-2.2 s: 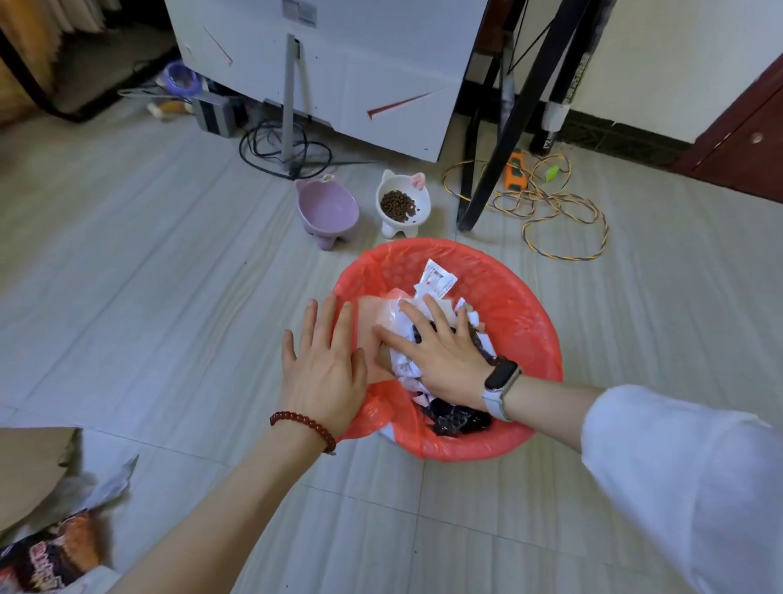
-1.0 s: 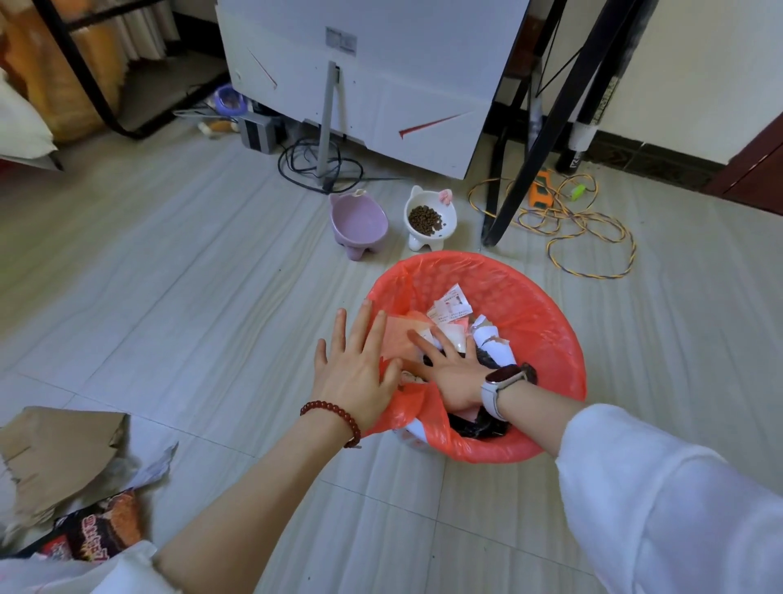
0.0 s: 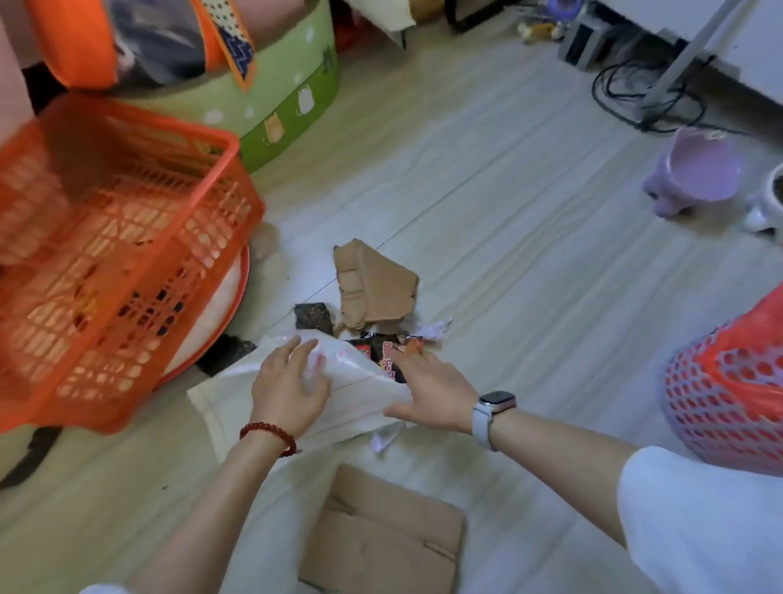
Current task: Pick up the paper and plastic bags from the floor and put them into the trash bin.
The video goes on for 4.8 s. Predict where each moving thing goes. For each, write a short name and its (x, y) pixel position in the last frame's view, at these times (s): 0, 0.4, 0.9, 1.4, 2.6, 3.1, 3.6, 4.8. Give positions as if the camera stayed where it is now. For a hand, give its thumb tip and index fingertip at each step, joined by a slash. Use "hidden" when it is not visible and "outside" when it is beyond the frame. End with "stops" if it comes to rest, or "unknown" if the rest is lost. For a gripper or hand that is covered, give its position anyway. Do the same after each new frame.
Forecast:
white plastic bag with red print: (324, 394) (356, 414) (438, 395) (480, 405) (464, 409) (429, 404) (420, 405) outside
black and orange noodle packet: (385, 352) (385, 352) (385, 352) (376, 377) (353, 355) (341, 368) (335, 433) outside
left hand: (335, 367)/(314, 340) (334, 356)/(336, 357) (396, 356)/(417, 367) (374, 387)/(348, 361) (357, 380)/(332, 402) (323, 391)/(315, 390) (306, 374)/(310, 377) outside
right hand: (389, 405)/(387, 349) (441, 353)/(402, 337) (434, 395)/(414, 354) (485, 391)/(468, 383) (441, 408)/(448, 375) (399, 424)/(408, 370) (427, 406)/(411, 389) outside

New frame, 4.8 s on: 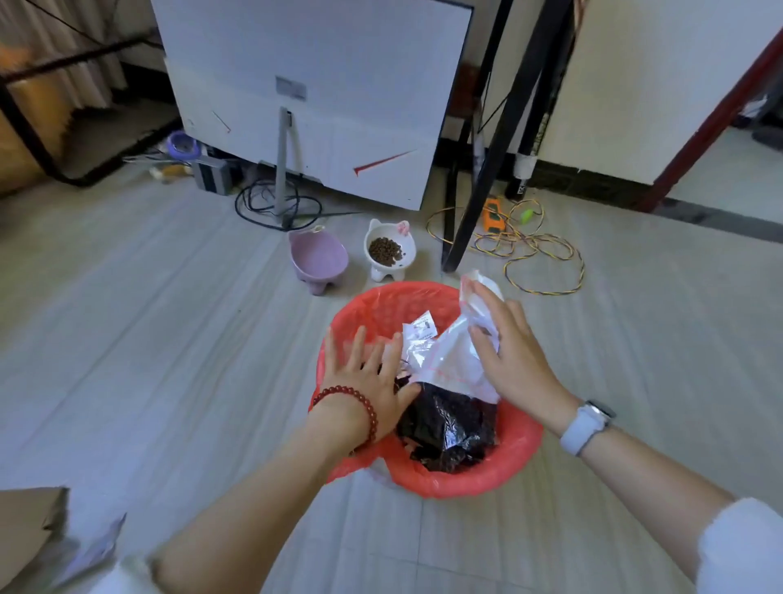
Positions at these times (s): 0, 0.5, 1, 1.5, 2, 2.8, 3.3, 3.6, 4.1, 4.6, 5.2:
white plastic bag with red print: (465, 345) (383, 370) (388, 374) (411, 325) stops
black bubble wrap bag: hidden hidden hidden hidden outside outside outside outside outside outside (310, 287)
crumpled white paper: outside outside outside outside outside outside outside outside outside outside (372, 315)
small white paper scrap: (95, 545) (95, 545) (95, 545) (95, 545) (95, 545) (81, 556) outside outside outside outside (410, 271)
green striped wrapper: outside outside outside outside outside outside outside outside outside outside (332, 288)
left hand: (412, 376)/(398, 327) (348, 362)/(332, 313) (328, 371)/(324, 317) (217, 346)/(220, 317) outside outside outside outside outside outside (343, 298)/(342, 275)
right hand: (468, 324)/(463, 276) (370, 425)/(357, 364) (371, 417)/(356, 378) (308, 306)/(299, 302) (49, 584)/(27, 524) (66, 582)/(90, 520) outside outside outside outside (415, 274)/(383, 261)

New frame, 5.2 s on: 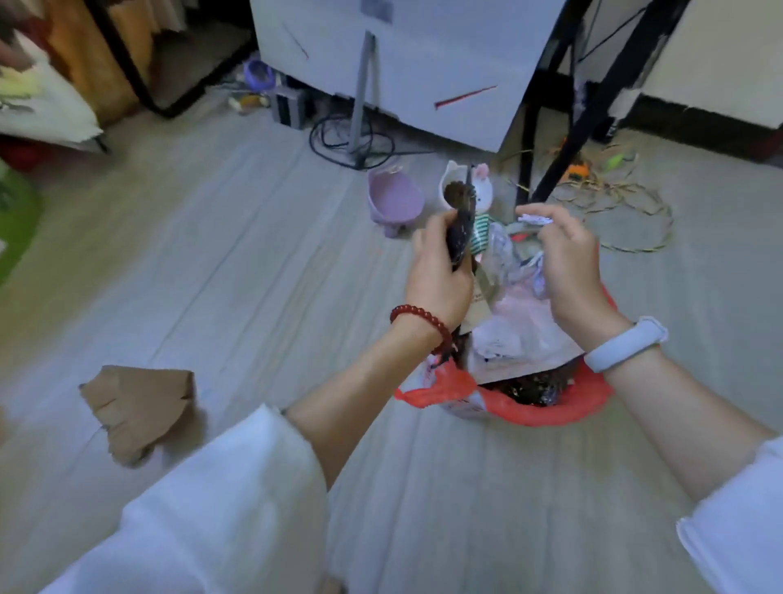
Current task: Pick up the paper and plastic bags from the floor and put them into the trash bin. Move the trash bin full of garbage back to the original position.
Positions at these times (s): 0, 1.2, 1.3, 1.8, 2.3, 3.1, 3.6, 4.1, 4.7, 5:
perforated trash bin with red liner: (514, 337) (514, 337) (514, 337) (514, 337) (493, 330) (385, 471) outside hidden outside outside
black bubble wrap bag: (461, 233) (480, 336) stops
crumpled white paper: (514, 263) (613, 322) stops
green striped wrapper: (481, 235) hidden hidden hidden (342, 535) stops
left hand: (468, 243)/(464, 221) (433, 303)/(423, 290) (436, 295)/(420, 279) (429, 302)/(415, 272) (449, 300)/(424, 267) (16, 490)/(73, 367) unknown
right hand: (539, 225)/(511, 210) (473, 341)/(464, 303) (484, 334)/(477, 286) (480, 358)/(458, 327) (535, 274)/(552, 228) (444, 312)/(399, 254) unknown

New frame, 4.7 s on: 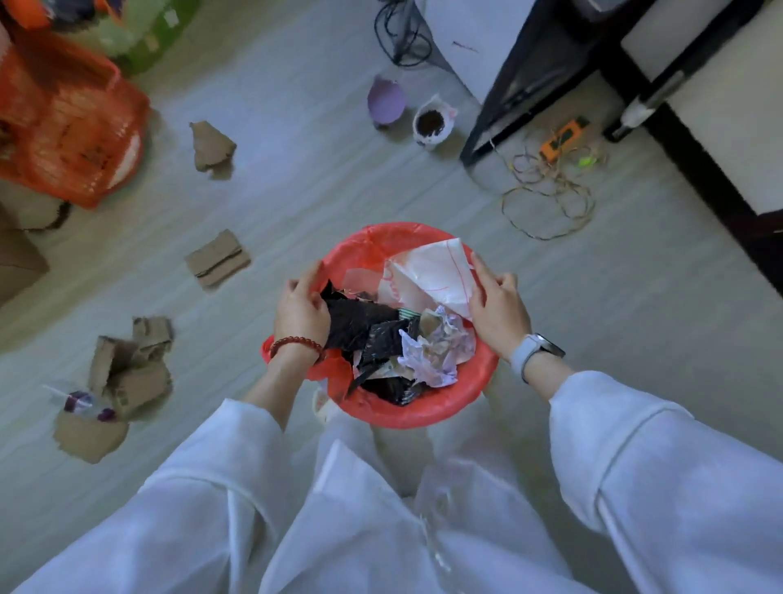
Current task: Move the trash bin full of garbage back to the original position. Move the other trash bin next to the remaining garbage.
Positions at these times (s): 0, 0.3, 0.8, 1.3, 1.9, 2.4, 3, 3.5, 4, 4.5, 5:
perforated trash bin with red liner: (401, 325) (616, 302) (772, 222) (738, 181) (769, 152) outside hidden hidden hidden hidden hidden
left hand: (303, 296)/(313, 258) (537, 238)/(553, 215) (728, 160)/(741, 152) (703, 147)/(711, 137) (727, 137)/(715, 129) (771, 83)/(743, 81) outside outside outside outside outside
right hand: (472, 285)/(471, 248) (676, 311)/(691, 275) outside (763, 212)/(781, 195) (770, 179)/(779, 169) outside (646, 561)/(613, 563) outside outside outside outside

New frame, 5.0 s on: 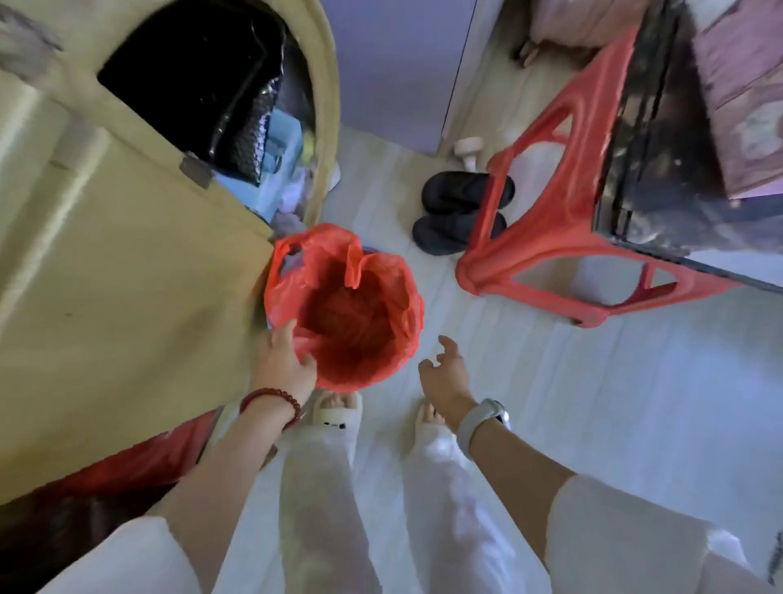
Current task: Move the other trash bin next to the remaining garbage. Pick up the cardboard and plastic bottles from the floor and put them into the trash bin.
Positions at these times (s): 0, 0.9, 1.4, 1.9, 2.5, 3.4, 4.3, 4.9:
solid blue trash bin with red liner: (345, 310) (489, 408) outside outside outside outside stops
left hand: (304, 352)/(292, 317) (446, 365)/(450, 308) outside outside outside outside outside outside
right hand: (427, 359)/(438, 333) (605, 486)/(606, 450) outside outside outside outside outside outside

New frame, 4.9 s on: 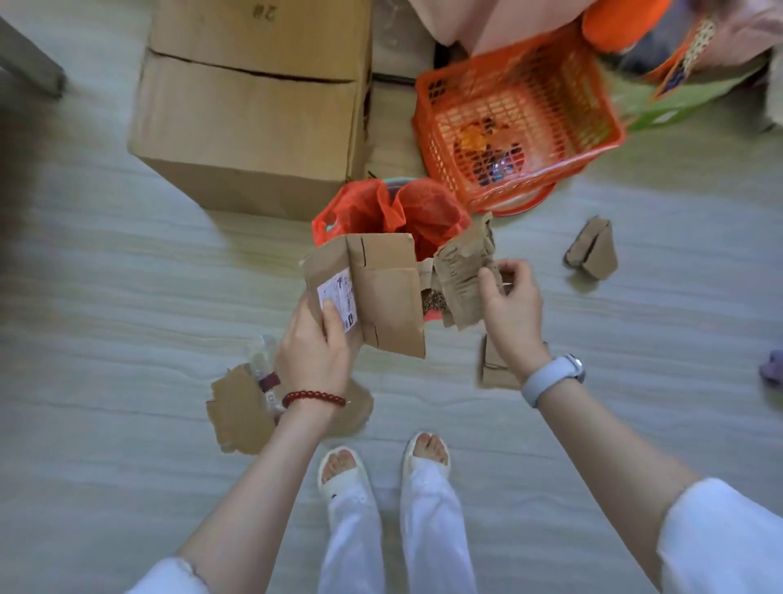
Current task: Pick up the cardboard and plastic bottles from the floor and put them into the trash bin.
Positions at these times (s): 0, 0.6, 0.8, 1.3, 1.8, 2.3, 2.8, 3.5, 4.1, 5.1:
triangular folded cardboard piece: (592, 247) (592, 247) (592, 247) (592, 247) (594, 244) (581, 216) (459, 219) hidden hidden hidden
flat rectangular cardboard box: (502, 365) (502, 365) (502, 365) (502, 365) (511, 356) (528, 260) (419, 269) hidden hidden hidden
folded cardboard with white label: (367, 294) (408, 263) (408, 263) hidden hidden hidden hidden hidden hidden hidden
torn cardboard with printed characters: (350, 408) (350, 408) (350, 408) (350, 408) (350, 408) (350, 408) (350, 408) (350, 408) (349, 388) (341, 346)
clear plastic bottle with purple label: (267, 377) (267, 377) (267, 377) (267, 377) (267, 377) (267, 377) (267, 377) (267, 377) (249, 411) (228, 360)
left hand: (326, 295)/(325, 290) (453, 334)/(446, 317) (500, 357)/(491, 339) (543, 360)/(537, 323) (532, 360)/(523, 332) (539, 239)/(528, 222) (383, 262)/(362, 251) (285, 408)/(244, 418) (277, 414)/(263, 428) (270, 386)/(223, 385)
right hand: (479, 266)/(484, 262) (561, 362)/(553, 355) (596, 371)/(585, 367) (611, 302)/(618, 283) (588, 273)/(583, 265) (623, 213)/(613, 210) (513, 196)/(499, 190) (341, 418)/(298, 395) (355, 394)/(330, 364) (328, 314)/(309, 296)

